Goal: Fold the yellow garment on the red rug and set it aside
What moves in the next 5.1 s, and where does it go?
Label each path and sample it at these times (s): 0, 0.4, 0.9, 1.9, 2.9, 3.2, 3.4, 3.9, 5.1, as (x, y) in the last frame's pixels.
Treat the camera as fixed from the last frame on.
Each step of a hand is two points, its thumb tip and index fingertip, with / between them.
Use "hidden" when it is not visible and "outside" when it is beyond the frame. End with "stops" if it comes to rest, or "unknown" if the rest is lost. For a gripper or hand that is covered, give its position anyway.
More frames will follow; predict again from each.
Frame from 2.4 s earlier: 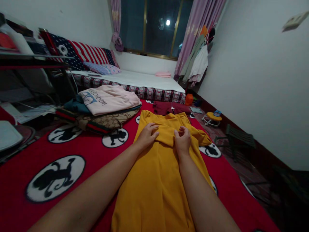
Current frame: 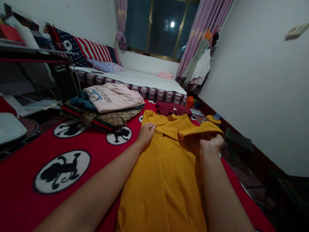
yellow long-sleeved sweatshirt: (163, 164) (165, 167) (164, 166) (166, 178) (164, 180) (163, 182) (163, 183) (162, 168) (165, 163)
left hand: (154, 126)/(157, 127) (144, 117)/(148, 120) (149, 132)/(152, 126) (155, 164)/(156, 142) (153, 173)/(157, 162) (154, 169)/(159, 161) (147, 139)/(148, 133) (145, 134)/(147, 129) (153, 138)/(155, 134)

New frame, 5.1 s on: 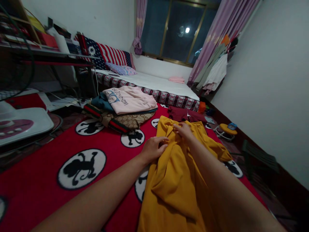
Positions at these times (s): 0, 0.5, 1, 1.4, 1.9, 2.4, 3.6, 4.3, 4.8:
yellow long-sleeved sweatshirt: (178, 173) (176, 169) (183, 178) (185, 187) (186, 185) (182, 185) (181, 167) (184, 170) (186, 179)
left hand: (166, 145)/(169, 141) (156, 139)/(158, 131) (159, 141)/(157, 133) (162, 147)/(157, 142) (157, 143)/(156, 143) (152, 141)/(152, 141) (169, 116)/(168, 115) (169, 136)/(170, 132) (175, 146)/(179, 144)
right hand: (174, 125)/(175, 124) (167, 123)/(166, 117) (164, 206)/(162, 191) (151, 231)/(140, 216) (149, 218)/(143, 218) (159, 187)/(155, 175) unknown

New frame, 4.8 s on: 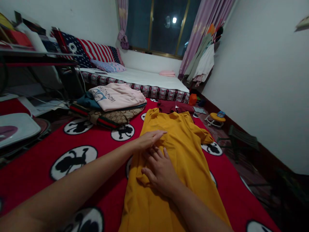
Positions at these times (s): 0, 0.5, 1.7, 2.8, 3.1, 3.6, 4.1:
yellow long-sleeved sweatshirt: (171, 161) (168, 164) (167, 165) (166, 167) (165, 169) (159, 164) (158, 153)
left hand: (162, 134)/(166, 133) (162, 149)/(164, 139) (160, 146)/(162, 137) (145, 122)/(148, 121) (145, 99)/(149, 97) (123, 120)/(126, 120) (145, 124)/(145, 130)
right hand: (143, 168)/(141, 155) (214, 135)/(211, 130) (212, 100)/(207, 101) (203, 186)/(200, 170) (198, 180)/(193, 164) (185, 177)/(181, 176) (186, 118)/(184, 112)

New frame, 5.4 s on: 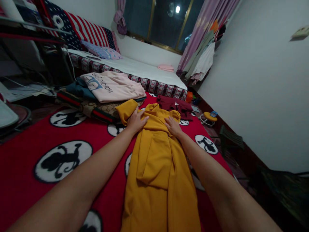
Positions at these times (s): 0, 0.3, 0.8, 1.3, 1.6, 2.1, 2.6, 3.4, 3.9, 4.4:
yellow long-sleeved sweatshirt: (158, 158) (159, 160) (157, 160) (156, 161) (157, 156) (158, 160) (156, 167) (155, 169) (160, 170) (161, 167)
left hand: (148, 117)/(145, 110) (153, 130)/(157, 126) (145, 113)/(152, 112) (169, 129)/(174, 127) (165, 131)/(165, 127) (164, 131)/(163, 123) (152, 127)/(157, 127) (146, 90)/(146, 88) (153, 152)/(157, 150) (162, 140)/(165, 136)
right hand: (165, 123)/(164, 118) (172, 142)/(173, 141) (172, 139)/(170, 142) (160, 147)/(158, 137) (175, 119)/(172, 117) (166, 124)/(165, 119) (155, 146)/(161, 134) (177, 135)/(174, 131) (177, 138)/(175, 135) (172, 145)/(169, 140)

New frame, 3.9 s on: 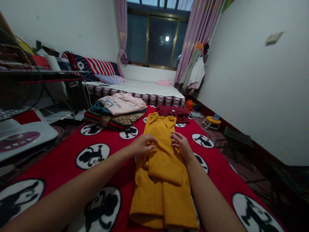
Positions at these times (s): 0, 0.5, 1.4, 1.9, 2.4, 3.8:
yellow long-sleeved sweatshirt: (162, 161) (163, 160) (163, 152) (161, 148) (164, 159) (162, 161)
left hand: (154, 146)/(158, 145) (162, 139)/(164, 135) (169, 146)/(168, 135) (170, 145)/(167, 132) (168, 144)/(167, 134) (159, 131)/(160, 131)
right hand: (172, 134)/(172, 133) (169, 141)/(167, 138) (162, 120)/(164, 118) (152, 117)/(154, 115) (158, 117)/(160, 116) (171, 135)/(175, 134)

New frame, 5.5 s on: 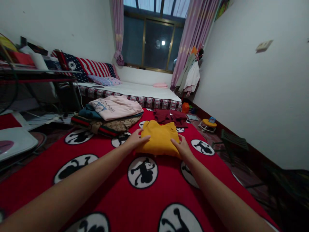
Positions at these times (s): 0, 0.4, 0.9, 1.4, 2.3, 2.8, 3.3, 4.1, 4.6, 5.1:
yellow long-sleeved sweatshirt: (158, 139) (159, 154) (159, 137) (159, 145) (158, 145) (156, 144) (161, 141) (164, 127) (166, 144) (163, 146)
left hand: (152, 135)/(147, 130) (147, 166)/(147, 159) (150, 127)/(152, 123) (158, 134)/(155, 130) unknown
right hand: (171, 136)/(172, 131) (176, 159)/(174, 156) (169, 127)/(170, 121) (161, 134)/(164, 130) (162, 134)/(167, 130) (160, 134)/(163, 134) (139, 138)/(145, 132) (166, 118)/(169, 117) (182, 138)/(184, 134) (177, 146)/(176, 142)

